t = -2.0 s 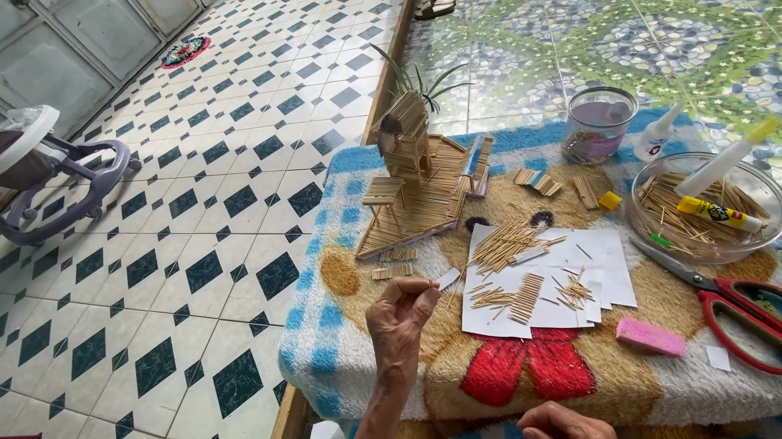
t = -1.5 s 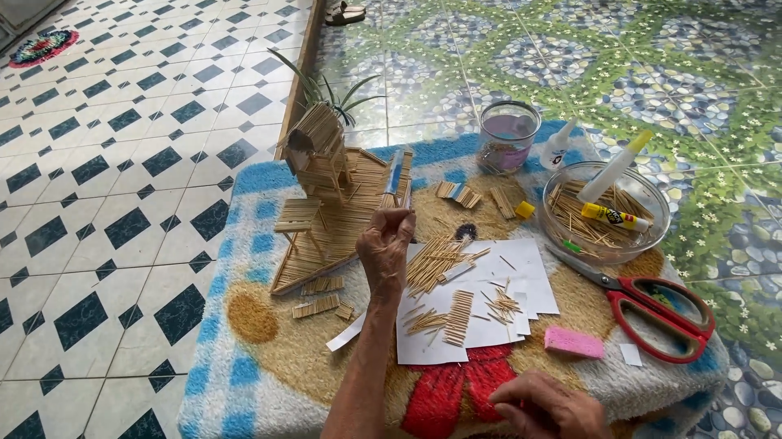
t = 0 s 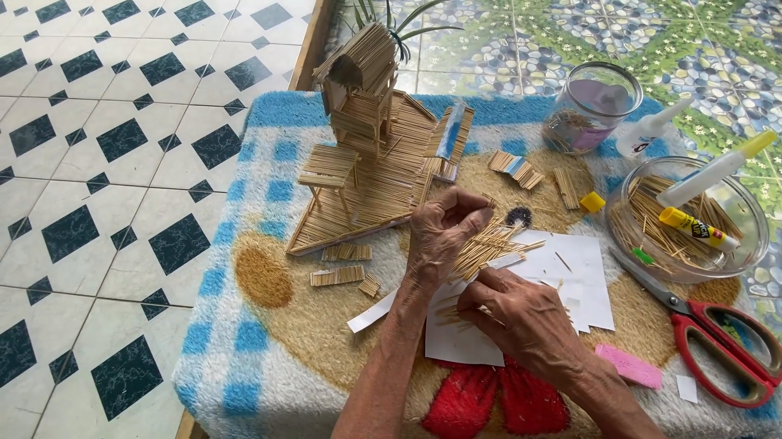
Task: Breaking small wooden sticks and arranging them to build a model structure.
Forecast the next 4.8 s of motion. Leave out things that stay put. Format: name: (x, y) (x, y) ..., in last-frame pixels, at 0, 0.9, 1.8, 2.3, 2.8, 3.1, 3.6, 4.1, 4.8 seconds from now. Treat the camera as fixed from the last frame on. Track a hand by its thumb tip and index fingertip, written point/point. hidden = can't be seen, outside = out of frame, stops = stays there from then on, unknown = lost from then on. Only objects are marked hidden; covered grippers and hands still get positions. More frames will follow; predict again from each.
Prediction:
pink sponge block: (629, 366) (599, 362) (660, 331) (663, 324) stops
small bunch of short wooden sticks: (491, 204) (501, 209) (499, 208) (501, 215) (505, 216) stops
left hand: (491, 212)/(487, 208) (498, 214)/(496, 210) (497, 215)/(495, 210) (502, 221)/(498, 215) (504, 222)/(502, 217) stops
right hand: (467, 311)/(469, 306) (613, 373)/(610, 371) (652, 351)/(675, 312) (518, 324)/(519, 317) (574, 365)/(565, 342) (585, 362)/(564, 346) (579, 362)/(574, 348) (566, 358)/(553, 350) (553, 265)/(545, 258)

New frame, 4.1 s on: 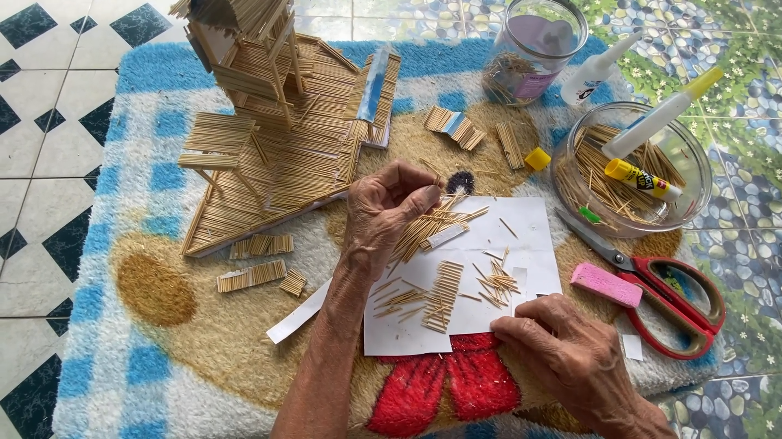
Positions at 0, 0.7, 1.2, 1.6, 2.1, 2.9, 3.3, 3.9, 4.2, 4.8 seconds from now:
small bunch of short wooden sticks: (439, 183) (440, 185) (433, 172) (434, 173) (422, 167) (423, 169) (425, 169) (432, 166) (436, 168) (433, 161)
left hand: (438, 189)/(436, 184) (439, 192)/(437, 188) (438, 179)/(433, 174) (440, 180)/(434, 177) (425, 170)/(419, 170) (423, 172)/(418, 171) (423, 175)/(420, 174) (438, 172)/(430, 169) (440, 175)/(436, 169) (431, 166)/(428, 165)
right hand: (509, 334)/(496, 326) (491, 234)/(481, 227) (440, 170)/(443, 165) (431, 169)/(438, 159) (427, 184)/(438, 156) (419, 197)/(434, 141) (417, 188)/(427, 144) (436, 169)/(436, 153) (438, 165)/(444, 162) (497, 231)/(497, 237)

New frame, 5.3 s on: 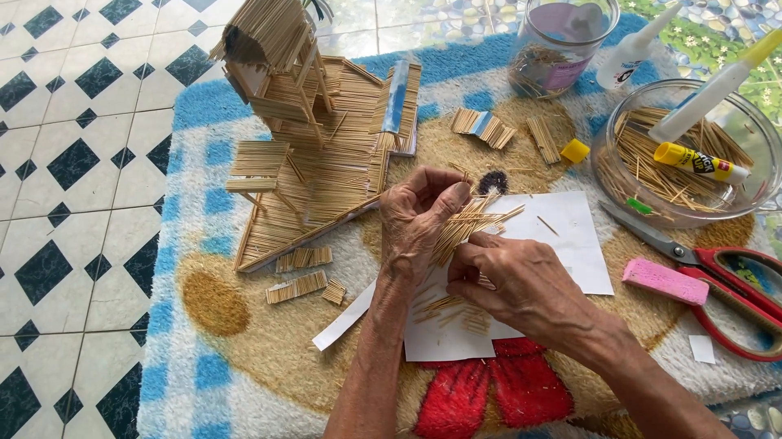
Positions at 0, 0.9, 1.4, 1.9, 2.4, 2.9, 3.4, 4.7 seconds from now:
left hand: (467, 186)/(464, 183) (478, 190)/(472, 186) (479, 191)/(475, 188) (483, 192)/(479, 191) (470, 185)/(467, 183) stops
right hand: (453, 288)/(461, 283) (496, 192)/(494, 199) (484, 179)/(483, 191) (478, 179)/(481, 182) (506, 242)/(505, 256) (499, 313)/(504, 314) (532, 298)/(531, 282) (539, 289)/(549, 286)

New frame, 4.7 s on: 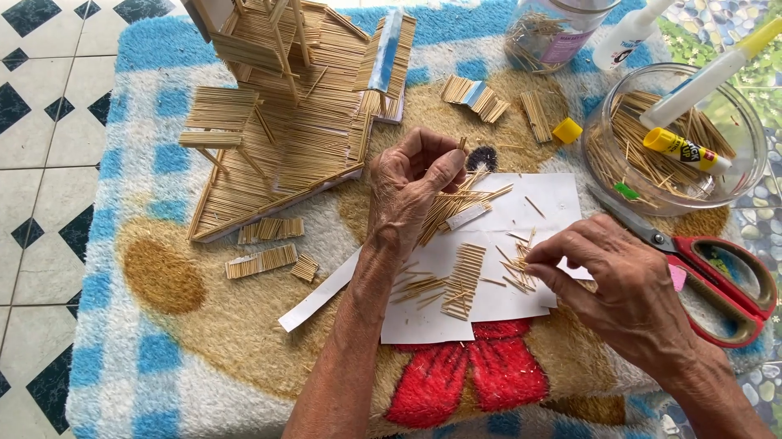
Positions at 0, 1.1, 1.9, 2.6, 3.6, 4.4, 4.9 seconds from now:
small bunch of short wooden sticks: (462, 145) (466, 144) (471, 155) (462, 140) (459, 134) (446, 128) (443, 124)
left hand: (462, 154)/(460, 158) (465, 153)/(463, 159) (473, 160)/(468, 164) (465, 141)/(459, 145) (455, 143)/(450, 144) (448, 137)/(442, 137) (445, 134)/(440, 138)
right hand: (526, 267)/(536, 264) (524, 271)/(525, 268) (499, 194)/(517, 123) (457, 157)/(454, 118) (452, 152)/(463, 105) (459, 163)/(477, 140) (447, 228)/(443, 221)

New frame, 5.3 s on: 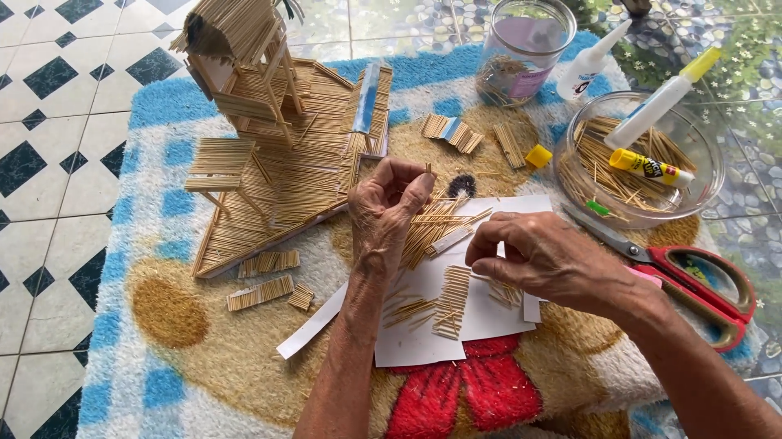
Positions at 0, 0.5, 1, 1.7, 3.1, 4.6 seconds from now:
right hand: (476, 268)/(473, 270) (479, 295)/(482, 293) (533, 299)/(535, 294) (496, 296)/(468, 304) (511, 221)/(520, 226) (442, 286)/(435, 285)

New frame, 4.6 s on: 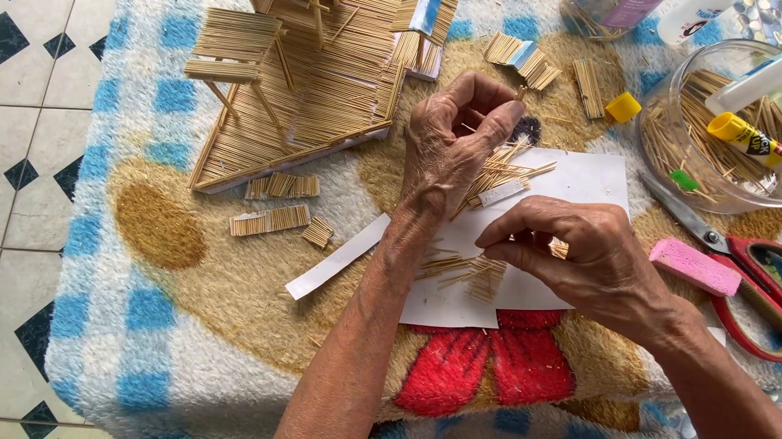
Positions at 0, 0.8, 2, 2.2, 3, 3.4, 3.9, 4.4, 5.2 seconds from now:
right hand: (493, 248)/(484, 246) (492, 266)/(484, 262) (501, 283)/(496, 273) (499, 280)/(491, 270) (495, 266)/(492, 260) (481, 256)/(477, 253) (480, 262)/(495, 253) (464, 258)/(481, 254) (468, 256)/(476, 250)

